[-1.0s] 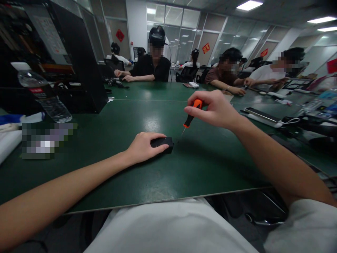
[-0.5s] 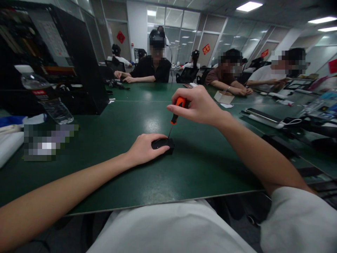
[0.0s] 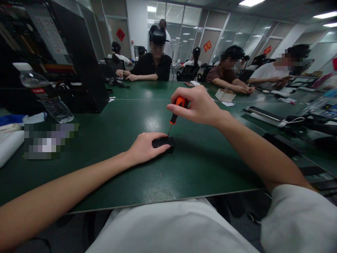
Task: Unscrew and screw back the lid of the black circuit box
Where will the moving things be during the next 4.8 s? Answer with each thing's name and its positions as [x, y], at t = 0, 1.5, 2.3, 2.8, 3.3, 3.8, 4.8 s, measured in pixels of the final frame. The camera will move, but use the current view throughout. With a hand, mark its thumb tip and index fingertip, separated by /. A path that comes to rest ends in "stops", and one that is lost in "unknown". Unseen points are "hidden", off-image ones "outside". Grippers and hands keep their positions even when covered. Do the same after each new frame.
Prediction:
orange and black screwdriver: [175, 116] [179, 117] [175, 123] [174, 125] [174, 126] [173, 128] [173, 129]
flat black box lid: [164, 141] [164, 142] [164, 141] [165, 141] [169, 141] stops
left hand: [169, 146]/[168, 138] [167, 148]/[168, 136] [168, 148]/[168, 138] [168, 145]/[170, 140] [166, 142]/[170, 144] stops
right hand: [167, 109]/[174, 107] [181, 122]/[168, 108] [173, 125]/[173, 119] [175, 126]/[169, 123] [172, 125]/[164, 117] [176, 130]/[166, 130] [173, 134]/[168, 132]

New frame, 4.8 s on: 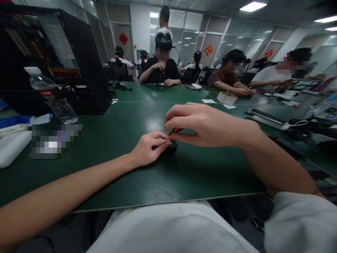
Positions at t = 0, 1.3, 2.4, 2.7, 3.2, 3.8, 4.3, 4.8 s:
orange and black screwdriver: [175, 131] [190, 141] [180, 142] [179, 140] stops
black box with green circuit board: [170, 150] [167, 153] [166, 152] [166, 151] [164, 154] [165, 153] [166, 154] [168, 152]
flat black box lid: [172, 143] [166, 147] [164, 147] [164, 146] [161, 145] [163, 145] stops
left hand: [168, 144]/[172, 146] [174, 155]/[170, 147] [173, 155]/[172, 144] [173, 155]/[172, 144] [159, 153]/[160, 141] [163, 151]/[162, 141] [164, 151]/[163, 141] [166, 149]/[163, 140]
right hand: [175, 136]/[170, 134] [188, 135]/[196, 141] [180, 147]/[178, 142] [180, 144]/[178, 139] [178, 145]/[175, 140] [178, 144]/[173, 139] [179, 145]/[172, 139] [180, 143]/[177, 137]

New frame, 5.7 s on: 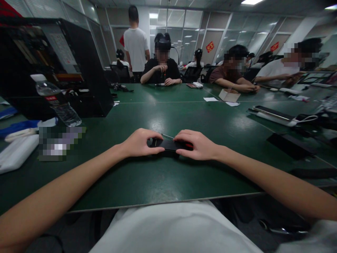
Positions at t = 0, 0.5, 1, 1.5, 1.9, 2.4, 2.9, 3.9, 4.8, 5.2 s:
black box with green circuit board: [168, 152] [166, 149] [166, 149] [166, 149] [166, 149] [166, 149] [161, 149] [246, 127] [248, 126] [248, 126]
flat black box lid: [167, 144] [167, 138] [168, 137] [168, 137] [167, 136] [167, 136] [160, 123] [167, 135] [223, 99] [250, 115]
left hand: [164, 151]/[164, 142] [161, 139]/[163, 139] [159, 136]/[160, 137] [159, 136]/[160, 137] [159, 136]/[153, 145] [160, 135]/[160, 141] [155, 123]/[154, 127] [163, 135]/[165, 134] [164, 140]/[170, 137] [163, 139]/[169, 140]
right hand: [177, 152]/[174, 143] [178, 142]/[178, 145] [178, 140]/[184, 145] [178, 140]/[186, 145] [178, 141]/[186, 146] [177, 141]/[185, 146] [163, 157]/[158, 143] [239, 111]/[246, 107] [224, 108]/[222, 104] [253, 117]/[255, 117]

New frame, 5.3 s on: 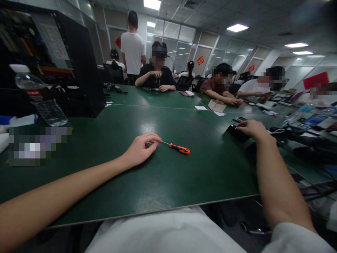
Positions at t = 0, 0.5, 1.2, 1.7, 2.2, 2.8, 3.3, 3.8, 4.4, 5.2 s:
orange and black screwdriver: [176, 148] [176, 148] [176, 148] [176, 148] [176, 148] [176, 148] [176, 148] [176, 148] [176, 148] [185, 130]
black box with lid: [270, 155] [270, 155] [270, 155] [270, 155] [270, 155] [270, 155] [270, 155] [209, 157] [160, 159] [164, 158]
left hand: [158, 143]/[163, 145] [159, 146]/[163, 148] [160, 147]/[163, 149] [160, 147]/[164, 149] [159, 147]/[164, 150] [155, 148]/[163, 152] [155, 148]/[162, 153] [159, 149]/[164, 149] [163, 164]/[171, 149] [168, 161]/[171, 151]

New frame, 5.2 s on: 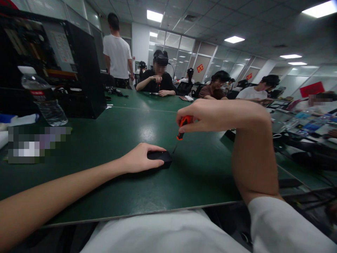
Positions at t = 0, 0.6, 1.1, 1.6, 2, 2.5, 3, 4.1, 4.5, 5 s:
orange and black screwdriver: [182, 132] [173, 131] [176, 133] [173, 135] [172, 137] [174, 136] [175, 134] [164, 136] stops
left hand: [164, 163]/[169, 154] [164, 163]/[169, 152] [165, 163]/[169, 153] [164, 163]/[169, 153] [164, 164]/[168, 153] [164, 164]/[168, 152] [164, 164]/[166, 153] [160, 166]/[162, 155] stops
right hand: [180, 132]/[180, 130] [171, 128]/[174, 127] [176, 129]/[178, 129] [175, 134]/[174, 137] [168, 135]/[173, 140] unknown

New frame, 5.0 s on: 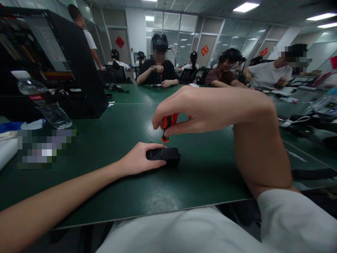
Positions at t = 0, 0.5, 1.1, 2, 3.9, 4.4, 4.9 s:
left hand: [167, 163]/[168, 150] [166, 164]/[168, 151] [167, 163]/[168, 150] [167, 163]/[168, 150] [162, 154]/[166, 161] stops

